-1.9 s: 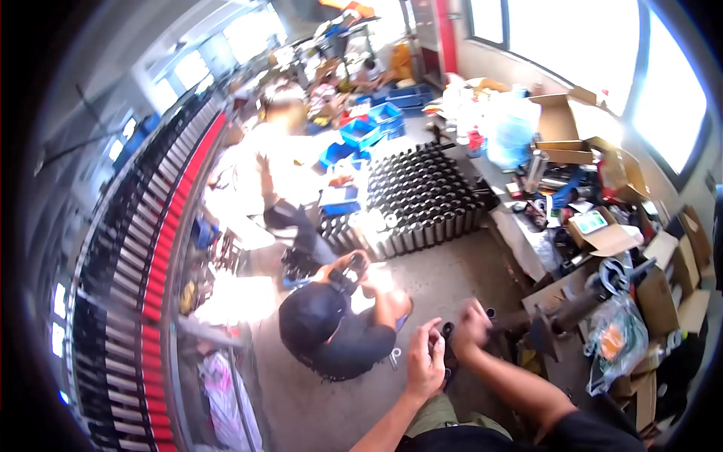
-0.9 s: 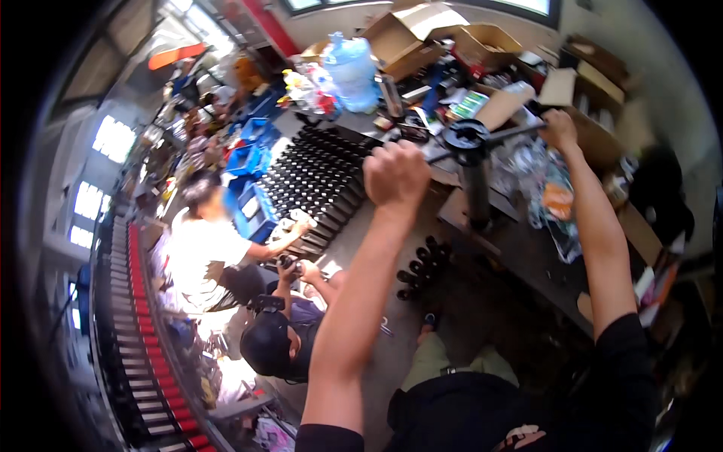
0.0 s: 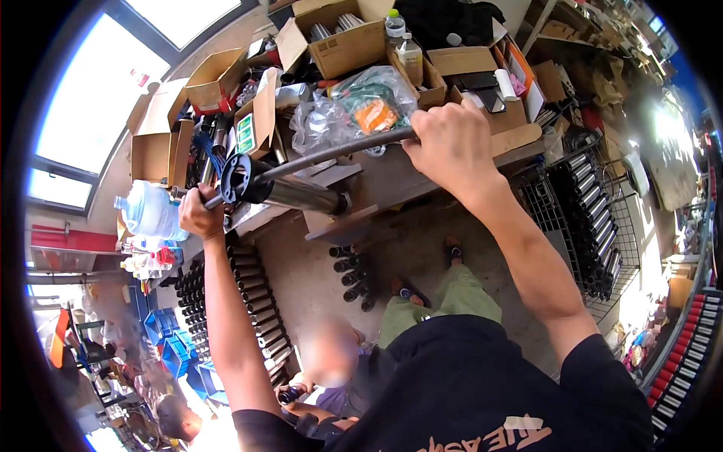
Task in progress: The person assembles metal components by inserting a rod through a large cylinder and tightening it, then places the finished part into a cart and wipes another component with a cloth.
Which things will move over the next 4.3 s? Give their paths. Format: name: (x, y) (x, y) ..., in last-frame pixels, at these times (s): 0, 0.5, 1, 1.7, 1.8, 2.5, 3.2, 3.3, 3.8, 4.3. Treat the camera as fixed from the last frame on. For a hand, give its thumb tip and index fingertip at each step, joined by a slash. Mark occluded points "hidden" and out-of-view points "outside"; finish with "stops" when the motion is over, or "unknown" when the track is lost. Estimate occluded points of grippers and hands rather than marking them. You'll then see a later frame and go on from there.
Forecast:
long dark metal rod: (299, 164) (311, 150) (217, 179) (267, 191) (300, 177) (562, 58) (400, 183) (394, 195) (388, 198) (396, 189)
steel cylinder with black end caps: (288, 192) (299, 138) (264, 185) (272, 202) (288, 195) (323, 218) (355, 226) (339, 238) (320, 235) (342, 229)
left hand: (201, 183)/(203, 195) (185, 183)/(187, 197) (202, 173)/(206, 187) (210, 171)/(208, 179) (210, 185)/(205, 184) (310, 262)/(287, 234) (323, 239)/(375, 214) (316, 244)/(364, 209) (303, 243)/(355, 217) (311, 227)/(354, 201)
right hand: (410, 137)/(425, 135) (398, 175)/(429, 166) (407, 149)/(423, 144) (409, 153)/(422, 149) (401, 158)/(414, 158) (516, 169)/(528, 169) (430, 205)/(432, 209) (434, 207)/(436, 209) (486, 227)/(490, 230) (432, 224)/(432, 209)

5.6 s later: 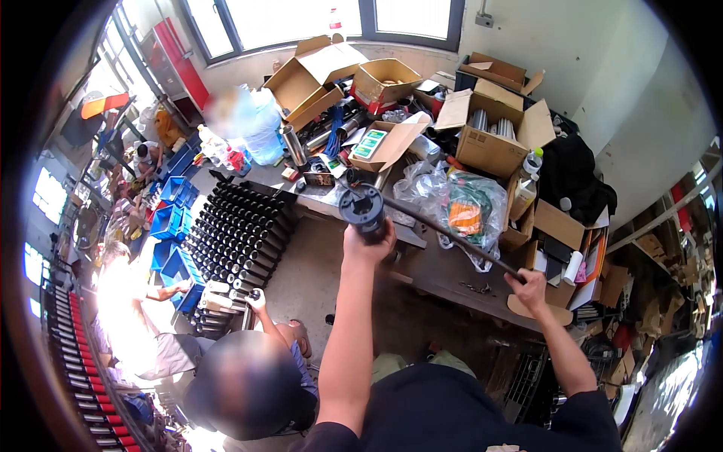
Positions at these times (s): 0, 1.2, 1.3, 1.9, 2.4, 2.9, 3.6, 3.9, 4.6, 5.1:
long dark metal rod: (452, 235) (464, 211) (460, 210) (436, 276) (427, 289) (430, 285) (421, 295) (426, 287) (412, 295) (412, 295)
steel cylinder with black end caps: (369, 225) (379, 206) (374, 211) (380, 251) (364, 272) (348, 290) (346, 279) (341, 276) (337, 274) (334, 278)
left hand: (360, 211)/(378, 217) (371, 195)/(385, 203) (362, 202)/(376, 200) (362, 263)/(412, 257) (334, 261)/(381, 259) (320, 291)/(368, 265) (312, 277)/(365, 280) (296, 290)/(337, 265) (305, 273)/(350, 270) (309, 275)/(347, 265)
right hand: (508, 276)/(518, 281) (526, 222)/(531, 224) (523, 227)/(529, 227) (445, 313)/(448, 325) (435, 311)/(434, 317) (433, 311)/(430, 313) (431, 312)/(429, 313) (432, 315)/(431, 319) (470, 340)/(472, 345) (453, 328)/(454, 330)

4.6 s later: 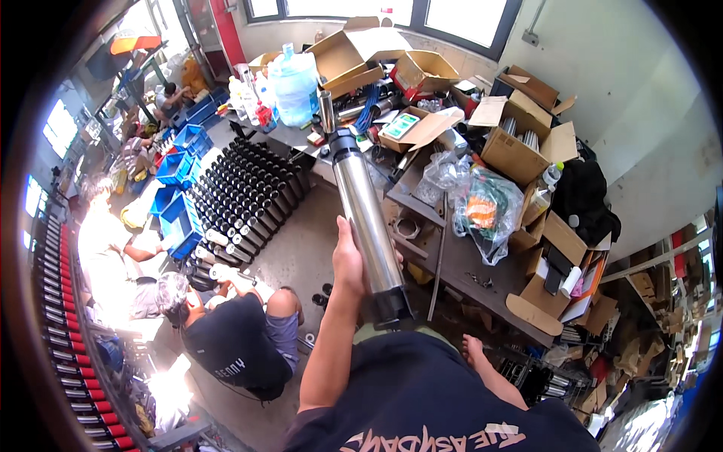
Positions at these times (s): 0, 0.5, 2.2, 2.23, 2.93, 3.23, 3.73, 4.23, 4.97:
long dark metal rod: (439, 258) (439, 258) (451, 267) (452, 266) (453, 263) (452, 266) (449, 256) (463, 283) (463, 283)
steel cylinder with black end caps: (368, 226) (367, 228) (392, 240) (393, 240) (404, 239) (409, 233) (419, 227) (474, 236) (515, 410)
left hand: (338, 218)/(382, 225) (342, 221)/(383, 217) (375, 221)/(408, 231) (375, 221)/(409, 231) (390, 221)/(421, 235) (387, 227)/(424, 242) (391, 223)/(431, 248) (438, 277)/(441, 227) (530, 392)/(525, 395)
right hand: (462, 333)/(464, 338) (450, 317)/(450, 319) (445, 309)/(442, 316) (445, 309)/(442, 316) (450, 313)/(447, 319) (446, 317)/(445, 324) (439, 305)/(442, 306) (512, 205)/(512, 196) (496, 419)/(491, 406)

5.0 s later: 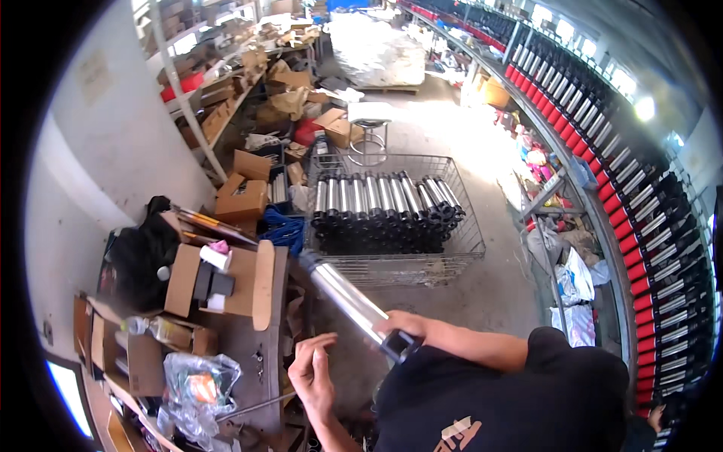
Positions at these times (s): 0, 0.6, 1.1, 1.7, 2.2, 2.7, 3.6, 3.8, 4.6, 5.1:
long dark metal rod: (254, 407) (254, 407) (254, 407) (260, 400) (265, 395) (264, 403) (227, 435) outside (148, 403) outside
steel cylinder with black end caps: (354, 305) (435, 194) hidden hidden hidden hidden hidden hidden hidden hidden
steel cylinder with black end caps: hidden hidden hidden (370, 439) outside outside outside outside outside outside
left hand: (321, 347)/(328, 344) (371, 426)/(373, 426) (384, 419)/(388, 421) (372, 432)/(379, 433) outside outside outside outside outside outside
right hand: (371, 330)/(361, 333) (426, 212)/(438, 208) (357, 337)/(352, 327) (293, 366)/(302, 363) (311, 346)/(319, 338) (320, 352)/(330, 340) (266, 368)/(267, 358) outside (156, 393)/(157, 387) outside

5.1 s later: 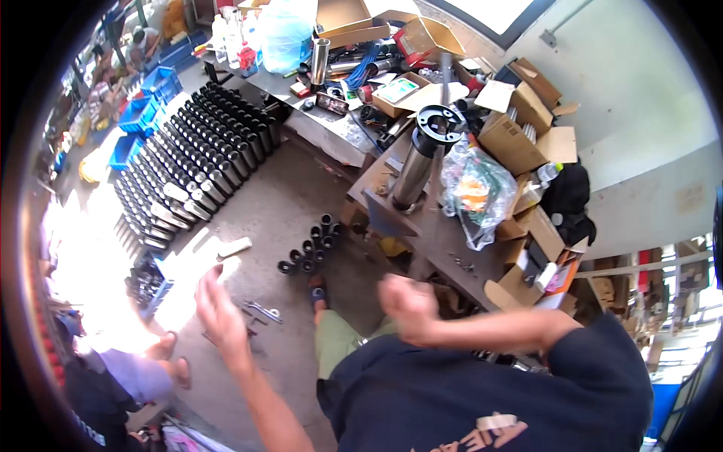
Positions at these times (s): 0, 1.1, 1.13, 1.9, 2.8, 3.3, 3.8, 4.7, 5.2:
long dark metal rod: (438, 141) (450, 133) (444, 133) (502, 181) (493, 300) (476, 256) (470, 259) (472, 264) (479, 273)
steel cylinder with black end caps: (418, 162) (411, 160) (408, 156) (437, 157) (398, 181) (453, 218) (434, 204) (420, 223) (418, 226)
left hand: (229, 261)/(235, 253) (382, 88)/(372, 91) (381, 81)/(370, 84) (403, 94)/(409, 79) (385, 208)/(360, 218) (428, 204)/(478, 242) (407, 190)/(447, 227) (404, 204)/(448, 234) (401, 203)/(426, 231)
right hand: (389, 274)/(391, 283) (516, 175)/(522, 181) (516, 184)/(520, 192) (490, 243)/(495, 253) (458, 354)/(454, 363) (442, 284)/(440, 292) (430, 287)/(431, 295) (430, 299)/(437, 300) (435, 296)/(441, 299)

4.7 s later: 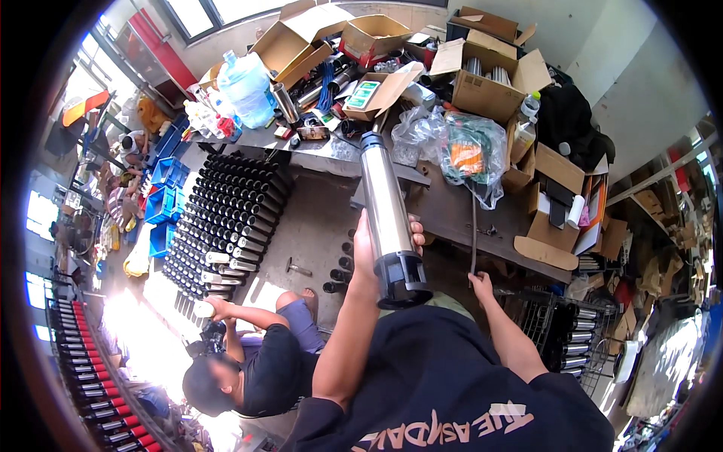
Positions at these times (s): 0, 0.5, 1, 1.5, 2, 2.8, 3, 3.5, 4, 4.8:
steel cylinder with black end caps: (387, 215) (389, 217) (378, 212) (367, 202) (376, 204) (373, 224) (376, 215) (374, 207) (379, 204) (384, 211)
left hand: (366, 205)/(411, 215) (362, 205)/(398, 219) (359, 221)/(401, 219) (332, 211)/(390, 215) (333, 210)/(400, 211) (346, 223)/(391, 229) (349, 217)/(395, 218) (348, 207)/(397, 209) (354, 197)/(402, 207) (368, 231)/(411, 226)
right hand: (469, 274)/(478, 272) (470, 270)/(480, 270) (485, 303)/(498, 300) (473, 290)/(486, 286) (468, 295)/(482, 291) (472, 292)/(485, 287) (474, 290)/(483, 281) (468, 285)/(476, 274) (467, 273)/(472, 262) (476, 302)/(476, 312)

